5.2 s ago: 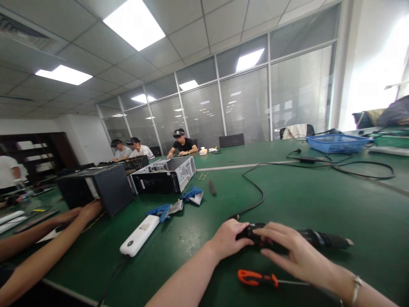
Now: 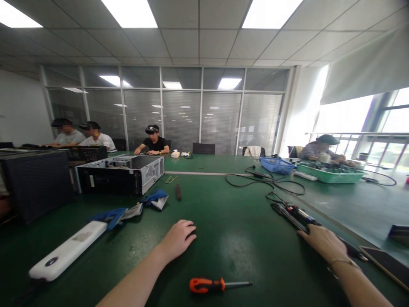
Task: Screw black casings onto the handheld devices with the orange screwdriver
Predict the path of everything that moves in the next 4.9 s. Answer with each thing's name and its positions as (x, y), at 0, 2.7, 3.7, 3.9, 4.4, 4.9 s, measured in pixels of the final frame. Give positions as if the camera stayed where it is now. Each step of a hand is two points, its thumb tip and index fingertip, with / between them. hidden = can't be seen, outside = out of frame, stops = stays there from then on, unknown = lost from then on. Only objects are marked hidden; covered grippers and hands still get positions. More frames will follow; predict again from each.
black corded handheld device: (313, 224) (268, 217) (225, 229) (226, 230) (226, 229) (224, 235)
black plastic casing: hidden (219, 247) (217, 248) (220, 249) (219, 248) (217, 233)
left hand: (195, 236)/(199, 229) (202, 258)/(201, 240) (202, 261)/(202, 241) (202, 264)/(203, 243) (203, 260)/(203, 238) (202, 239)/(203, 224)

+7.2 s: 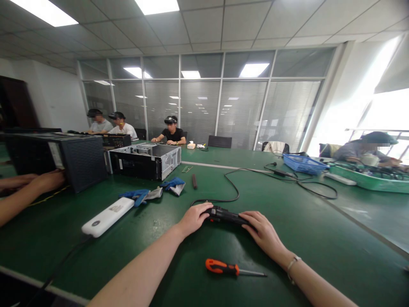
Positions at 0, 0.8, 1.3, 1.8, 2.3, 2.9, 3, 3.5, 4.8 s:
orange screwdriver: (229, 269) (229, 269) (229, 269) (229, 269) (229, 269) (229, 269) (229, 269) (216, 253) (225, 220)
left hand: (208, 215)/(215, 207) (212, 222)/(215, 208) (214, 226)/(214, 214) stops
right hand: (245, 225)/(239, 216) (245, 226)/(239, 214) (246, 229)/(240, 217) (245, 231)/(241, 220) (247, 231)/(243, 221) (246, 231)/(243, 222) (245, 233)/(241, 221) (216, 259)/(215, 249) (228, 223)/(222, 208)

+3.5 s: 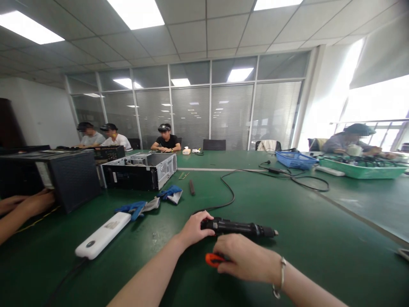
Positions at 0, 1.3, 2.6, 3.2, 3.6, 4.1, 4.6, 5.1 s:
orange screwdriver: (219, 261) (224, 225) (224, 219) (224, 223) stops
right hand: (218, 268)/(217, 257) (227, 228)/(219, 214) stops

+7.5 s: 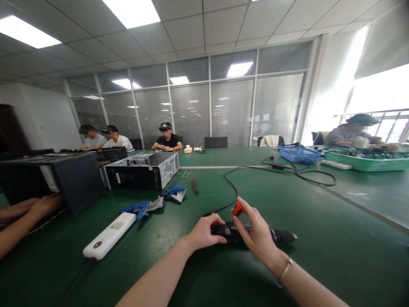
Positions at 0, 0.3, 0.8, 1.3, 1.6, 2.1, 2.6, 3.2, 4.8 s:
black plastic casing: (238, 231) (237, 230) (237, 231) (236, 231) (237, 230) (236, 229) (236, 229) (236, 229) (247, 232)
orange screwdriver: (237, 211) (237, 210) (236, 211) (235, 212) (235, 212) (232, 213) (232, 215) (234, 212) (208, 220)
left hand: (227, 245)/(223, 228) (227, 245)/(224, 228) (227, 245)/(224, 228) (228, 244)/(224, 227) (228, 244)/(224, 227) (228, 244)/(224, 227) (228, 243)/(224, 228) (227, 244)/(224, 227) (220, 234)/(224, 225)
right hand: (238, 219)/(239, 199) (239, 219)/(238, 199) (238, 220)/(236, 201) (237, 221)/(236, 203) (237, 221)/(235, 204) (237, 222)/(233, 205) (235, 223)/(231, 206) (236, 221)/(232, 204) (213, 224)/(203, 213)

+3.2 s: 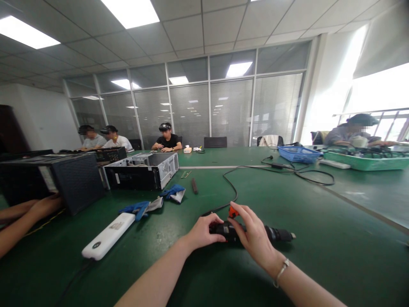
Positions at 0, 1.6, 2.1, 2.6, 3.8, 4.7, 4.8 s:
black plastic casing: (235, 229) (246, 232) stops
orange screwdriver: (233, 212) (206, 220) (209, 220) (207, 220) hidden hidden hidden
left hand: (226, 244)/(223, 227) (219, 234)/(223, 225) stops
right hand: (235, 221)/(230, 204) (211, 224)/(201, 213) (215, 225)/(203, 209) (214, 228)/(203, 212) stops

